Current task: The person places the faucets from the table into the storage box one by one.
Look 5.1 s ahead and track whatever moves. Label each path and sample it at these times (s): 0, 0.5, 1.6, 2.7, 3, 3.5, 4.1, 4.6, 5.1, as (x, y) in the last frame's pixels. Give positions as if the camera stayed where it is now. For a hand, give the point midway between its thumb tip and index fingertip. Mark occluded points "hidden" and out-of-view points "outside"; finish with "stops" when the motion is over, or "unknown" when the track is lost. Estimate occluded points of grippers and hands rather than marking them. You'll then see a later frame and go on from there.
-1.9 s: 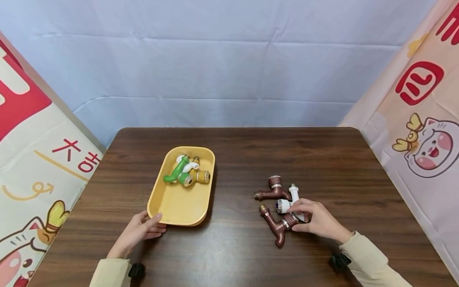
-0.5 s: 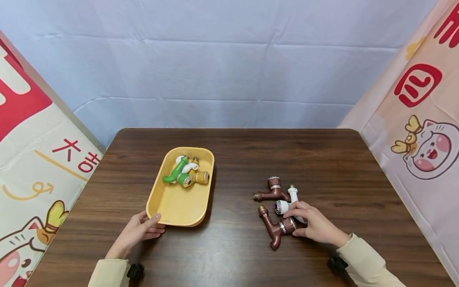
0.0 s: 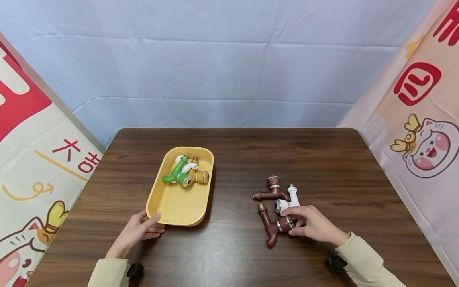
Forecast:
brown faucet with ribbed knob: (274, 227) (274, 226) (272, 223) (267, 217) (265, 215) (263, 212) (259, 208) (256, 202) (252, 199)
right hand: (290, 225) (289, 223) (289, 219) (285, 214) (283, 212) (281, 210) (277, 205) (274, 200) (270, 197)

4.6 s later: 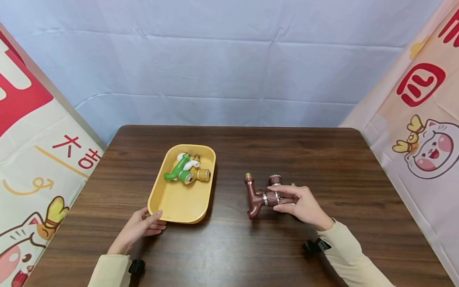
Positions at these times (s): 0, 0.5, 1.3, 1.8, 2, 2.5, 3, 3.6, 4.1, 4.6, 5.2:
brown faucet with ribbed knob: (258, 200) (254, 198) (246, 193) (241, 191) (239, 190) (229, 188) (223, 187) (218, 181) (212, 177) (206, 176) (199, 177)
right hand: (277, 199) (272, 196) (265, 192) (260, 190) (257, 189) (247, 187) (241, 184) (236, 179) (231, 175) (224, 173) (217, 173)

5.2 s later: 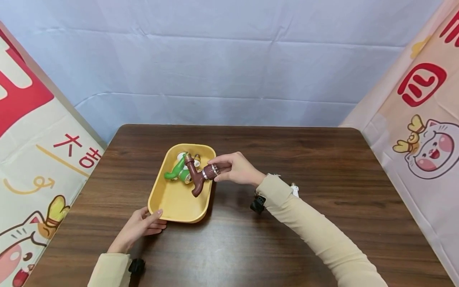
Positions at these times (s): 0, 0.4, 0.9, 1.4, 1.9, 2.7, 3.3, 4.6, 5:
brown faucet with ribbed knob: (199, 177) (194, 180) (188, 186) (183, 188) (178, 192) (176, 198) (182, 200) (178, 200) (179, 203)
right hand: (217, 173) (210, 175) (203, 181) (197, 182) (191, 186) (187, 190) stops

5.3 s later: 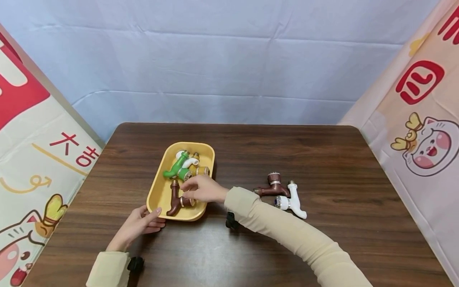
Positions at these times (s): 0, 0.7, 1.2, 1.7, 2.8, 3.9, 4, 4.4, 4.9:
right hand: (188, 192) (191, 189) (193, 187) (200, 189) (221, 189) (239, 191) (241, 190) (248, 190) (257, 191)

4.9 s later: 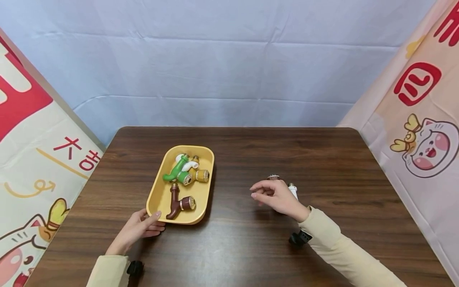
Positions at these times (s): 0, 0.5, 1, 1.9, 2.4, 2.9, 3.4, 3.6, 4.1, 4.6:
brown faucet with ribbed knob: (274, 178) (274, 178) (274, 178) (274, 178) (274, 178) (274, 187) (277, 188) (278, 188) (277, 193) (277, 193)
right hand: (256, 193) (266, 193) (275, 195) (279, 186) (278, 182) stops

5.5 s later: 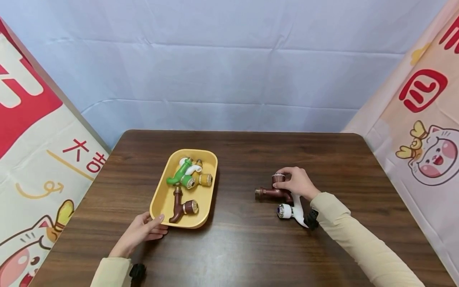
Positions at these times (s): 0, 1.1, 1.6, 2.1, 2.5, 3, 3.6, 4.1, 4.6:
brown faucet with ribbed knob: (278, 190) (276, 183) (273, 182) (267, 181) (260, 179) (253, 177) (246, 175) (239, 173) (231, 172)
right hand: (280, 180) (278, 173) (275, 172) (268, 170) (262, 169) (256, 167) (247, 165) (240, 163) (233, 162)

